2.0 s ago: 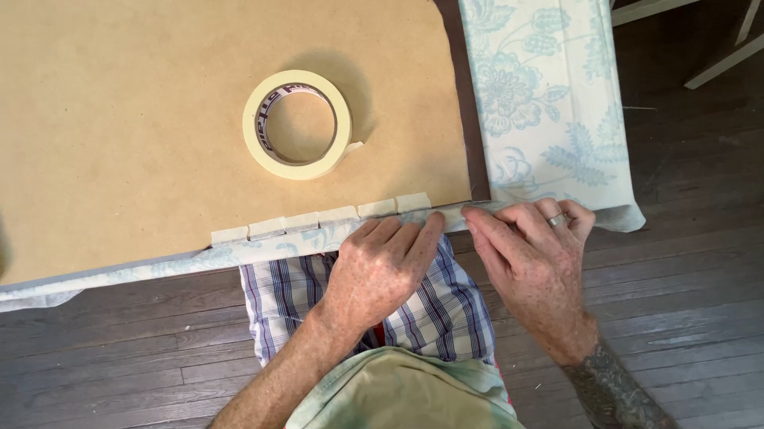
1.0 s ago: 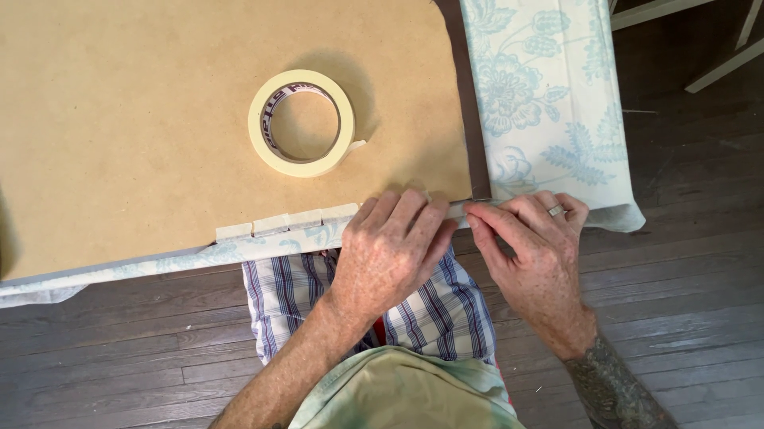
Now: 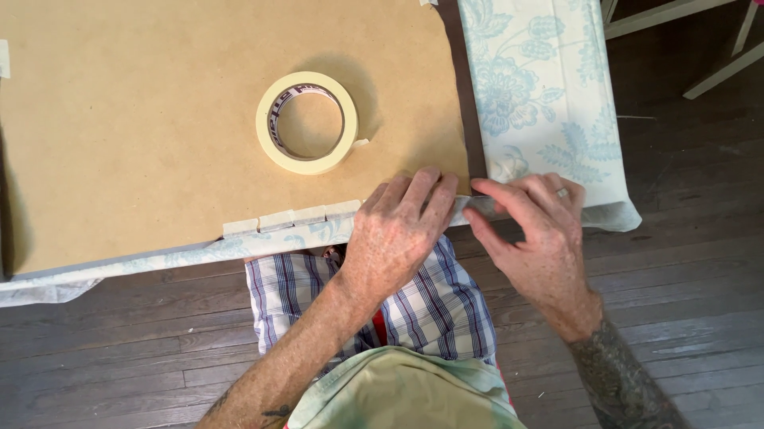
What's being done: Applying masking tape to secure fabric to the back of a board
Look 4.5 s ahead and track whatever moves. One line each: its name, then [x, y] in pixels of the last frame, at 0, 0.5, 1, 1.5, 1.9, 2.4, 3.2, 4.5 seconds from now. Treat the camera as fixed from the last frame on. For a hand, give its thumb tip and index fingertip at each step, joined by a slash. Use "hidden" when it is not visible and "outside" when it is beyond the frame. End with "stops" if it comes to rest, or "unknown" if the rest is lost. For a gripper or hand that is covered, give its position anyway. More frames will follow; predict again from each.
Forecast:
strip of masking tape: [460, 200] [458, 198] [454, 195] [450, 197] hidden hidden hidden [450, 187]
left hand: [446, 194]/[453, 183] [439, 187]/[436, 192] [450, 198]/[433, 188] [419, 199]/[431, 186] [434, 210]/[433, 205] [423, 204]/[429, 202] [420, 200]/[424, 194] [429, 180]/[417, 181]
right hand: [467, 208]/[474, 185] [458, 200]/[453, 172] [466, 196]/[457, 171] [461, 198]/[454, 175] [459, 202]/[458, 198] [461, 201]/[460, 199] [454, 199]/[462, 195] [445, 207]/[469, 197]

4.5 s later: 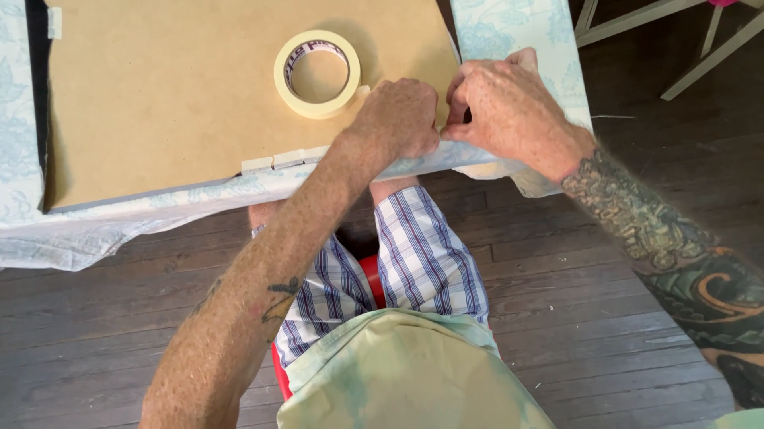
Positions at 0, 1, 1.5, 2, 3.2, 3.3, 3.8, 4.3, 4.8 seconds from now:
strip of masking tape: [444, 135] [448, 135] [444, 135] [443, 133] [430, 128] stops
left hand: [426, 131]/[416, 133] [435, 146]/[422, 104] [430, 146]/[410, 117] [427, 147]/[407, 123] [420, 175]/[415, 150] [403, 174]/[399, 152] [397, 160]/[390, 141] [345, 120]/[343, 91] [390, 163]/[394, 149]
right hand: [440, 147]/[461, 137] [446, 147]/[462, 122] [448, 145]/[464, 125] [448, 144]/[475, 122] [459, 125]/[458, 121] [459, 126]/[457, 119] [441, 126]/[435, 123] [406, 98]/[398, 91] [430, 122]/[457, 134]

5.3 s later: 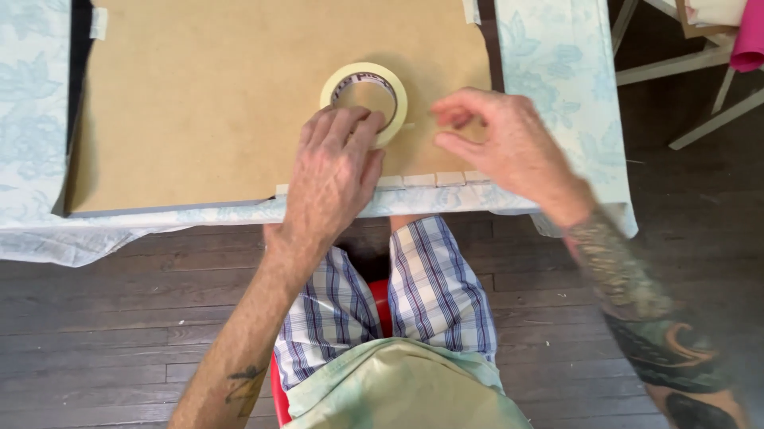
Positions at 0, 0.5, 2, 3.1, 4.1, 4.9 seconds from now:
roll of masking tape: [364, 105] [363, 103] [376, 118] stops
short strip of masking tape: hidden hidden [436, 148] [435, 141] [537, 166] [534, 190]
left hand: [379, 152]/[381, 120] [384, 146]/[391, 120] [426, 143]/[424, 140] [431, 142]/[425, 141] [429, 147]/[446, 112] [515, 164]/[515, 166]
right hand: [440, 144]/[438, 123] [415, 145]/[411, 117] [494, 164]/[488, 143] [440, 146]/[442, 145] [528, 176]/[538, 156] [538, 201]/[540, 196]

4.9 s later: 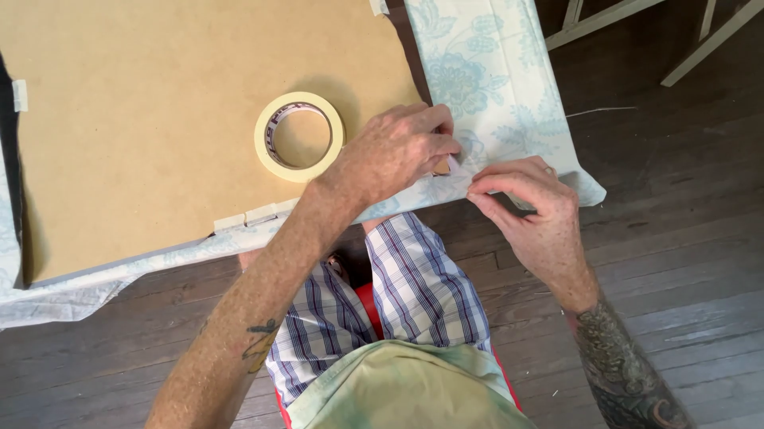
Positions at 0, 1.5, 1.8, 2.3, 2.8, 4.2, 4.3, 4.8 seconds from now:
short strip of masking tape: [462, 181] [439, 178] [438, 177] [437, 176] [436, 172] [430, 166] [432, 166] [442, 171]
left hand: [445, 155]/[446, 157] [446, 151]/[443, 153] [447, 152]/[443, 152] [446, 153]/[443, 152] [444, 150]/[442, 151] [441, 150]/[447, 151] [443, 149]/[448, 148] [420, 165]/[430, 159]
right hand: [469, 192]/[468, 188] [451, 186]/[444, 183] [450, 184]/[442, 180] [449, 181]/[444, 178] [440, 177]/[439, 169] [434, 161]/[433, 153] [437, 163]/[435, 151] [448, 178]/[451, 162]

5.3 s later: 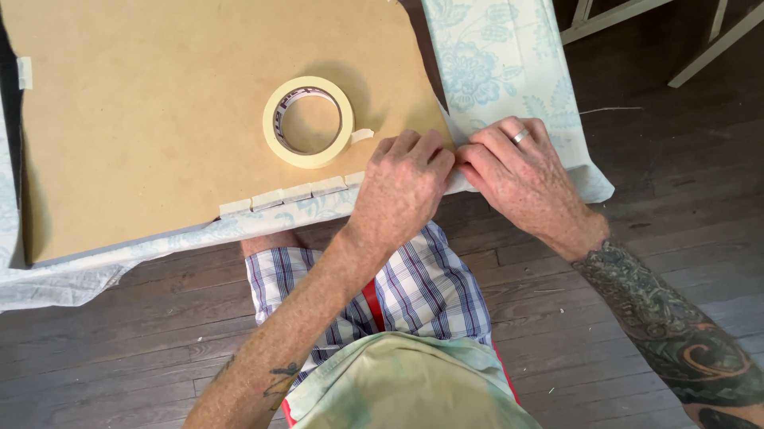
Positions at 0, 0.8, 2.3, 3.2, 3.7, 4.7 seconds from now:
left hand: [440, 161]/[433, 174] [438, 166]/[442, 165] [439, 157]/[431, 142] [442, 169]/[434, 132] [444, 144]/[443, 145] [423, 168]/[441, 162]
right hand: [462, 153]/[469, 156] [464, 158]/[469, 159] [452, 168]/[464, 161] [453, 168]/[465, 149] [469, 138]/[471, 130] [465, 151]/[473, 166]

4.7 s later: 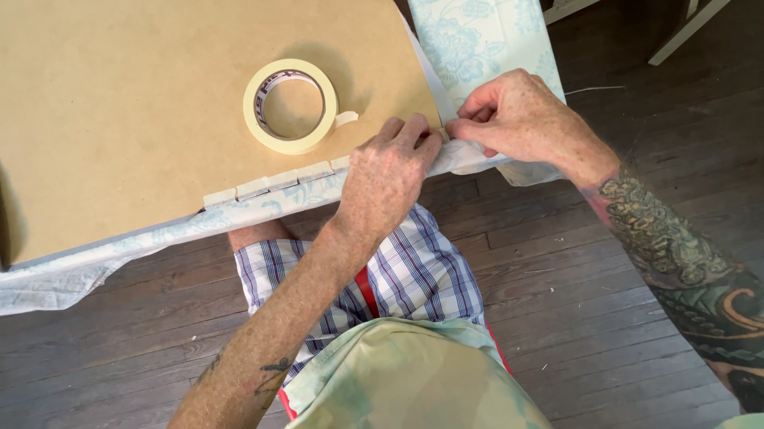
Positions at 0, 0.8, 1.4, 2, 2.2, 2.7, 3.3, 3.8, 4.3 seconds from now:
left hand: [408, 149]/[426, 142] [426, 144]/[436, 142] [426, 138]/[421, 152] [436, 134]/[422, 148] [438, 142]/[425, 144] [428, 142]/[421, 152] [424, 143]/[426, 150] [423, 142]/[425, 149] [440, 171]/[434, 143]

